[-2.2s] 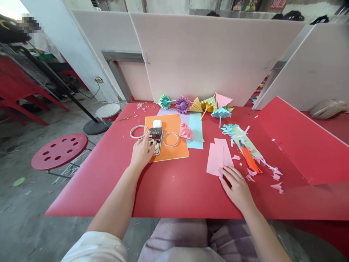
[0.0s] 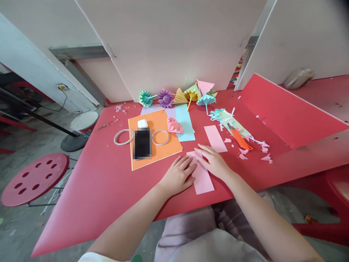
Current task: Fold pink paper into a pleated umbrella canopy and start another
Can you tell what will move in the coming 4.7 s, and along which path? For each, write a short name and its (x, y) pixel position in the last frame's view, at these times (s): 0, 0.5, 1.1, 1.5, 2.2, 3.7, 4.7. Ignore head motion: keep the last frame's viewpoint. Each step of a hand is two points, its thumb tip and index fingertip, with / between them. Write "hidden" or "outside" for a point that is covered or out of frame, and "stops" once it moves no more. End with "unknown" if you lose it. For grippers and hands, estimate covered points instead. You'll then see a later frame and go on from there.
pink paper strip: (201, 172) (203, 174) (204, 177) (204, 182) (205, 182) (205, 195) (207, 188)
left hand: (193, 177)/(197, 164) (197, 174)/(199, 164) (196, 173)/(198, 166) (196, 178)/(198, 169) (194, 178)/(194, 171) (199, 182)/(199, 182) (197, 179)/(197, 175)
right hand: (200, 157)/(195, 150) (196, 154)/(190, 147) (198, 155)/(193, 154) (199, 161)/(193, 158) (198, 163)/(194, 161) (198, 164)/(195, 163) (199, 165)/(195, 166)

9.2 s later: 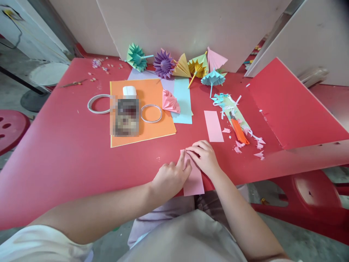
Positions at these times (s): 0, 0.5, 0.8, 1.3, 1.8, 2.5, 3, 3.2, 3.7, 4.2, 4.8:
right hand: (189, 150)/(186, 150) (189, 149)/(187, 149) (189, 149)/(187, 149) (189, 149)/(187, 150) (189, 149)/(187, 150) (190, 149)/(187, 150) (191, 149)/(186, 150) (192, 149)/(186, 150) stops

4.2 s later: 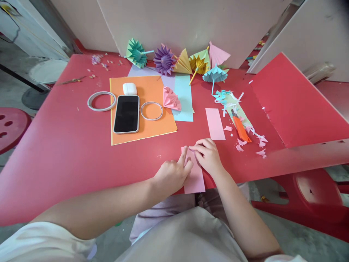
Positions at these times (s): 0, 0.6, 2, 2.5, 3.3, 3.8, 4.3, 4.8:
left hand: (186, 170)/(185, 161) (186, 169)/(185, 161) (187, 169)/(186, 159) (188, 170)/(185, 160) (188, 171)/(191, 154) (176, 132)/(177, 124) (172, 125)/(175, 118) (165, 123)/(170, 122)

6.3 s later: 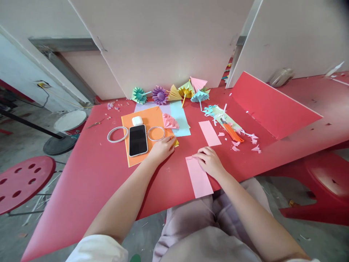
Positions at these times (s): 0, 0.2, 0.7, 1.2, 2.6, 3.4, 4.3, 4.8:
left hand: (172, 145)/(176, 139) (171, 143)/(175, 137) (175, 145)/(174, 139) (172, 146)/(174, 139) (170, 140)/(172, 138) (190, 165)/(195, 160) (191, 180)/(198, 171) (192, 180)/(199, 169)

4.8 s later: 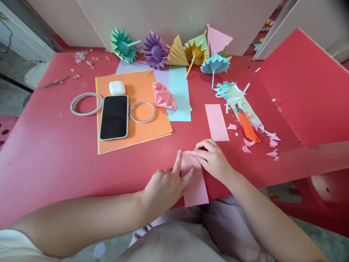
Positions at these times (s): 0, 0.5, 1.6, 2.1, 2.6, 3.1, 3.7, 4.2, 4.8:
left hand: (181, 181)/(192, 168) (182, 182)/(191, 169) (181, 182)/(192, 169) (181, 181)/(190, 168) (182, 183)/(190, 168) (186, 175)/(185, 157) (183, 166)/(182, 153) (172, 163)/(178, 154) (175, 162)/(179, 154)
right hand: (195, 153)/(187, 153) (195, 152)/(187, 153) (205, 149)/(193, 151) (205, 148)/(195, 152) (199, 152)/(188, 152) (207, 149)/(196, 151) (202, 150)/(195, 153) (194, 152)/(188, 155) (208, 150)/(198, 151)

